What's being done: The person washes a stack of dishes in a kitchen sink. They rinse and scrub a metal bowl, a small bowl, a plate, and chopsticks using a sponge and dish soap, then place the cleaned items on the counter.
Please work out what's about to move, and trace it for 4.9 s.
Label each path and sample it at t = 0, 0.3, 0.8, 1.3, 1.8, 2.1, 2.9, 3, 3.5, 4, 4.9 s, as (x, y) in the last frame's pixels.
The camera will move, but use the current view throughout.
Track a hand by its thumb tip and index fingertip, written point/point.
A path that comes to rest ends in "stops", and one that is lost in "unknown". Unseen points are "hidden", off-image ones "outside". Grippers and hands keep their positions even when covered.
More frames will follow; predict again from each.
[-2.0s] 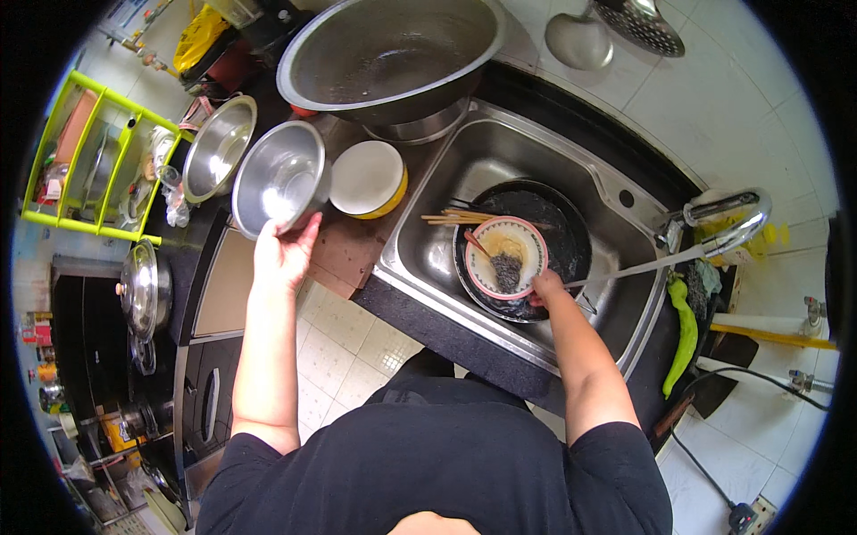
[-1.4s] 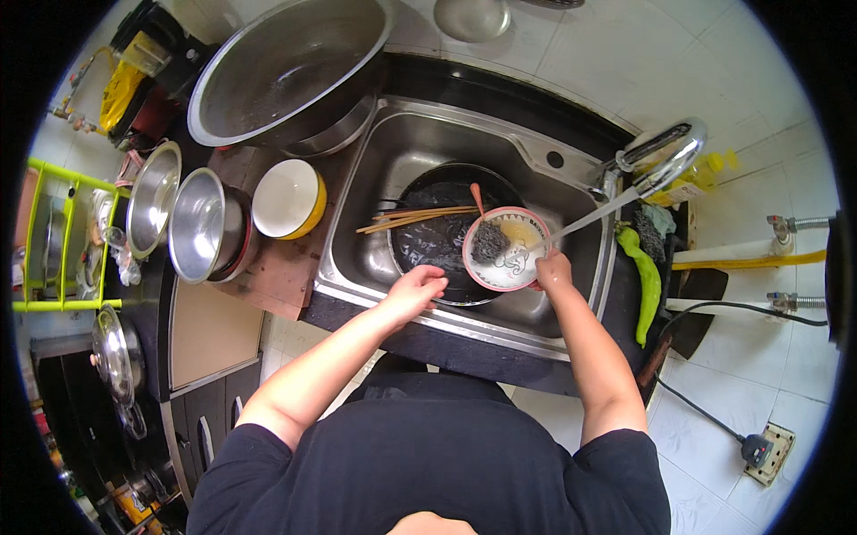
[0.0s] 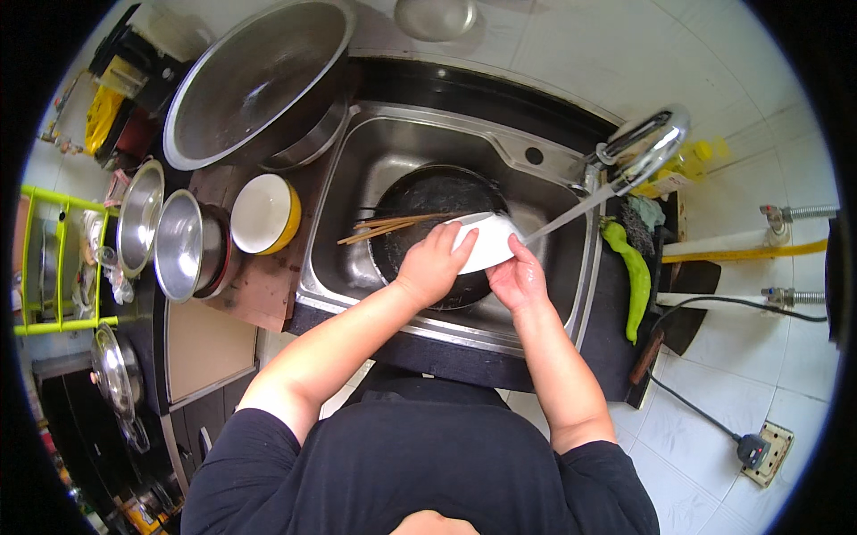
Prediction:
small stainless steel bowl: (182, 245) (182, 245) (182, 245) (182, 245) (182, 245) (182, 245) (163, 240) (157, 242) stops
white cartoon bowl with pink rim: (483, 241) (518, 244) (496, 246) (465, 223) (453, 247) (443, 233) (244, 262) (242, 279) (244, 291) (238, 285) (233, 282)
stack of dark bowls with orange interior: (218, 251) (218, 251) (218, 251) (218, 251) (218, 251) (218, 251) (200, 265) (193, 266) (185, 251) stops
bunch of wooden chopsticks: (395, 225) (395, 225) (395, 225) (395, 225) (395, 225) (395, 225) (395, 225) (395, 225) (395, 225) (395, 225) (394, 193)
left hand: (453, 258)/(472, 229) (481, 252)/(489, 222) (451, 222)/(468, 219) (454, 246)/(454, 230) (440, 296)/(437, 266) (269, 261)/(277, 256) (201, 265)/(212, 256) (196, 266)/(209, 260) (235, 315)/(235, 294) (236, 324)/(233, 301) (396, 261)/(392, 252)
right hand: (521, 232)/(497, 225) (543, 254)/(533, 243) (537, 274)/(521, 258) (499, 242)/(473, 247) (479, 270)/(461, 254) (477, 260)/(462, 245) (266, 268)/(272, 257) (265, 282)/(271, 272) (284, 239)/(305, 247) (317, 204)/(325, 204) (413, 224)/(422, 216)

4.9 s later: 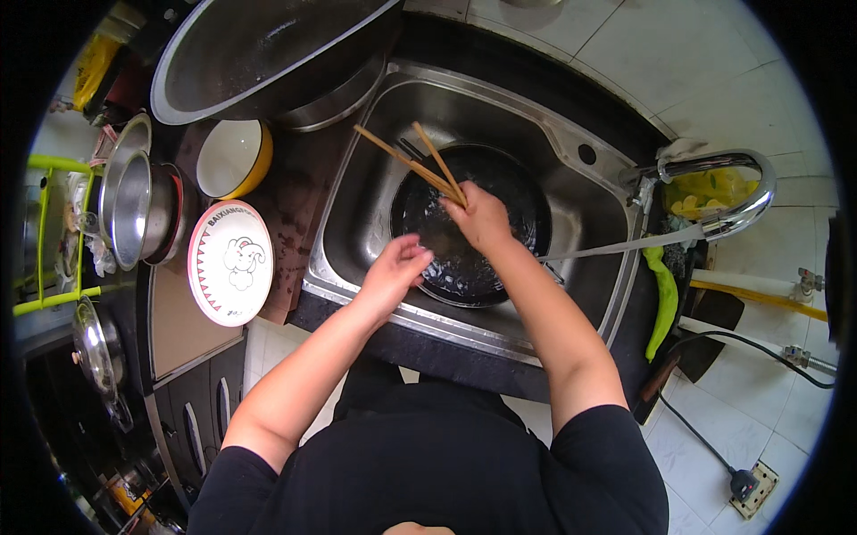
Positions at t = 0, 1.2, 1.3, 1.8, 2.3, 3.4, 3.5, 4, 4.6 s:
steel wool scourer: hidden hidden hidden hidden hidden (464, 234) (463, 253) (482, 266) hidden
small spoon with red handle: hidden hidden hidden hidden hidden (513, 243) (581, 263) (637, 325) (637, 325)
bunch of wooden chopsticks: (426, 170) (232, 227) (233, 236) (252, 246) stops
left hand: (427, 253)/(419, 240) (273, 248)/(237, 220) (275, 248)/(242, 218) (339, 326)/(332, 288) (448, 273)/(445, 255) (456, 231)/(442, 222) (459, 238)/(447, 235) (479, 254)/(466, 245) (411, 243)/(399, 237)
right hand: (445, 209)/(455, 201) (284, 276)/(296, 263) (290, 269)/(301, 259) (475, 265)/(465, 243) (470, 265)/(462, 249) (526, 264)/(525, 254) (584, 290)/(587, 272) (518, 297)/(527, 268) (442, 277)/(437, 264)

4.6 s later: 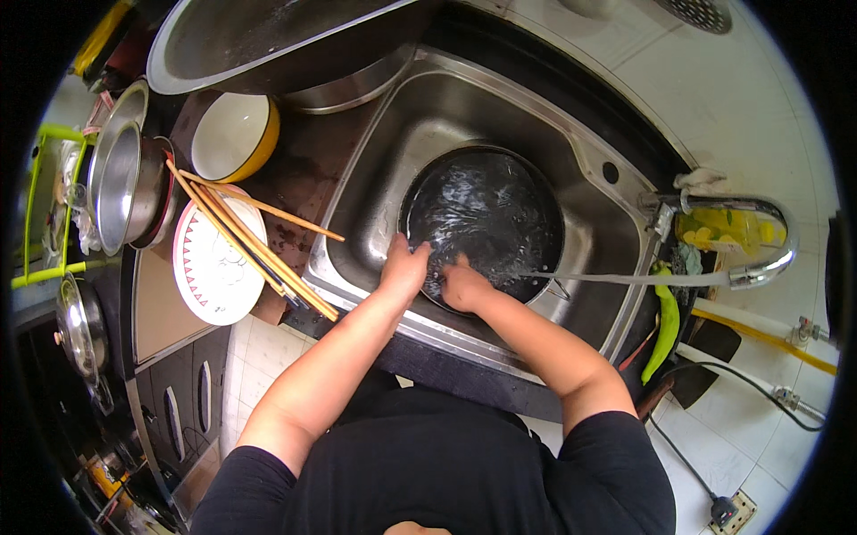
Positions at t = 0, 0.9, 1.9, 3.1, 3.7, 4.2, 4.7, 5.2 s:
steel wool scourer: hidden hidden hidden hidden (464, 234) (453, 232) (438, 257) (449, 246)
black pot: (482, 227) (488, 224) (486, 223) (483, 219) (480, 221) (506, 207) (501, 212) (493, 229)
left hand: (419, 242)/(406, 234) (428, 227)/(419, 231) (438, 230)/(417, 232) (452, 253)/(447, 209) (455, 238)/(451, 227) (435, 242)/(429, 242) (423, 270)/(414, 264) (464, 283)/(453, 260)
right hand: (447, 280)/(442, 266) (423, 232)/(426, 217) (461, 277)/(469, 247) (539, 268)/(548, 274) (522, 282)/(520, 293) (557, 271)/(565, 276) (571, 293)/(579, 300) (533, 282)/(528, 299)

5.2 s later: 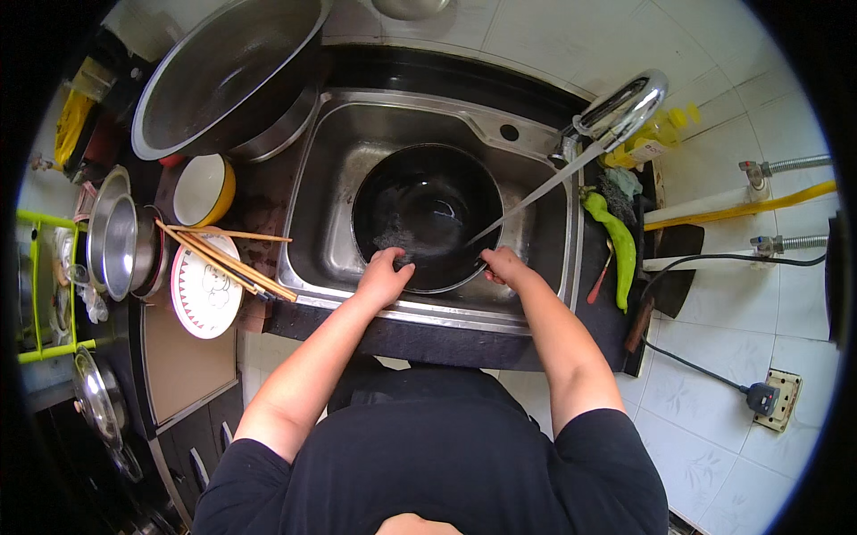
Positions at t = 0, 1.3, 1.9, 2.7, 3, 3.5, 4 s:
steel wool scourer: (395, 245) (398, 226) stops
yellow dish soap bottle: (645, 139) (637, 140) (625, 247) (452, 259) (440, 295) (404, 305) (405, 310)
left hand: (411, 267)/(400, 253) (464, 298)/(461, 280) (477, 270)/(500, 289) (315, 270)/(358, 226) (350, 278)/(395, 285) (334, 326)/(331, 280) (342, 328)/(333, 283)
right hand: (481, 253)/(483, 271) (673, 108)/(674, 109) (765, 217)/(749, 216) (627, 203)/(589, 192) (580, 222)/(559, 210) (506, 248)/(481, 255) (493, 258)/(475, 270)

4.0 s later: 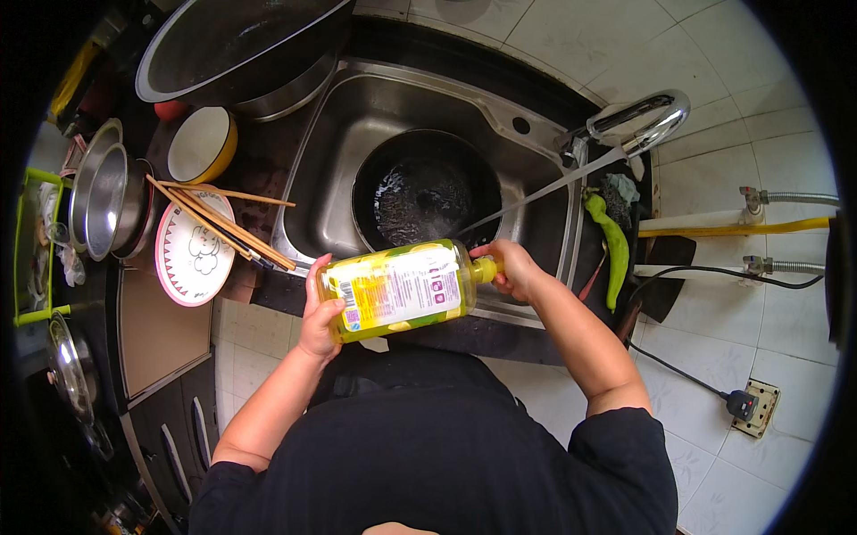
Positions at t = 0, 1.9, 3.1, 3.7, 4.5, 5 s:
yellow dish soap bottle: (400, 289) (406, 279) (649, 215) (657, 161) (652, 152) (652, 152)
left hand: (340, 302)/(332, 255) (335, 297)/(328, 249) (395, 275)/(394, 242) (392, 271)/(395, 252) (387, 250)/(387, 239) (326, 279)/(328, 260)
right hand: (494, 245)/(474, 255) (512, 226)/(488, 235) (726, 207)/(718, 192) (691, 142)/(702, 150) (621, 197)/(627, 193) (405, 218)/(398, 194)

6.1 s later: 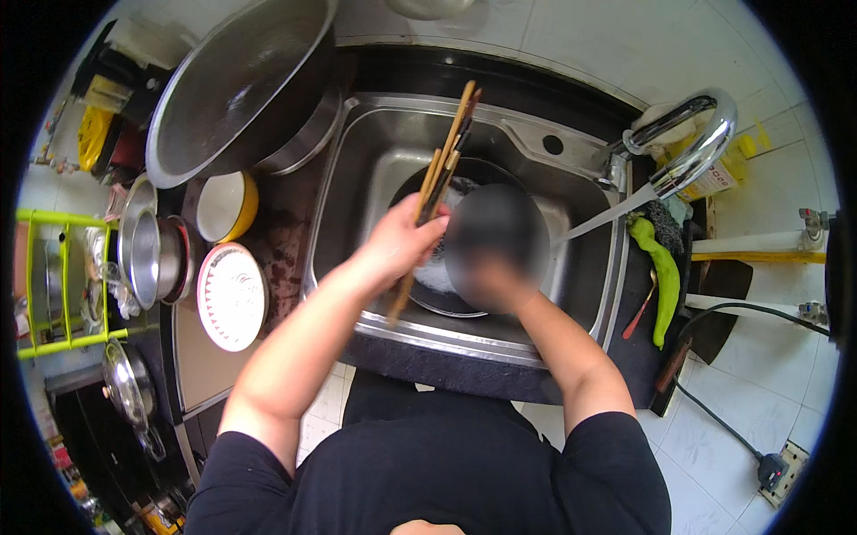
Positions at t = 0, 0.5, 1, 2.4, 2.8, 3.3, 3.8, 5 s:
bunch of wooden chopsticks: (435, 194) (451, 238) (444, 218) (447, 230) (464, 216) (468, 237) (427, 196) (433, 217)
left hand: (443, 223)/(437, 216) (422, 215)/(438, 232) (439, 196)/(455, 204) (422, 212)/(436, 217) (452, 187)/(468, 192) (426, 211)/(441, 217) (436, 178)/(442, 187) (447, 235)/(446, 233)
right hand: (469, 284)/(467, 261) (502, 215)/(501, 218) (450, 206)/(448, 205) (504, 207)/(500, 213) (459, 183)/(460, 187) (498, 202)/(493, 209) (436, 241)/(450, 225) (485, 221)/(479, 225)

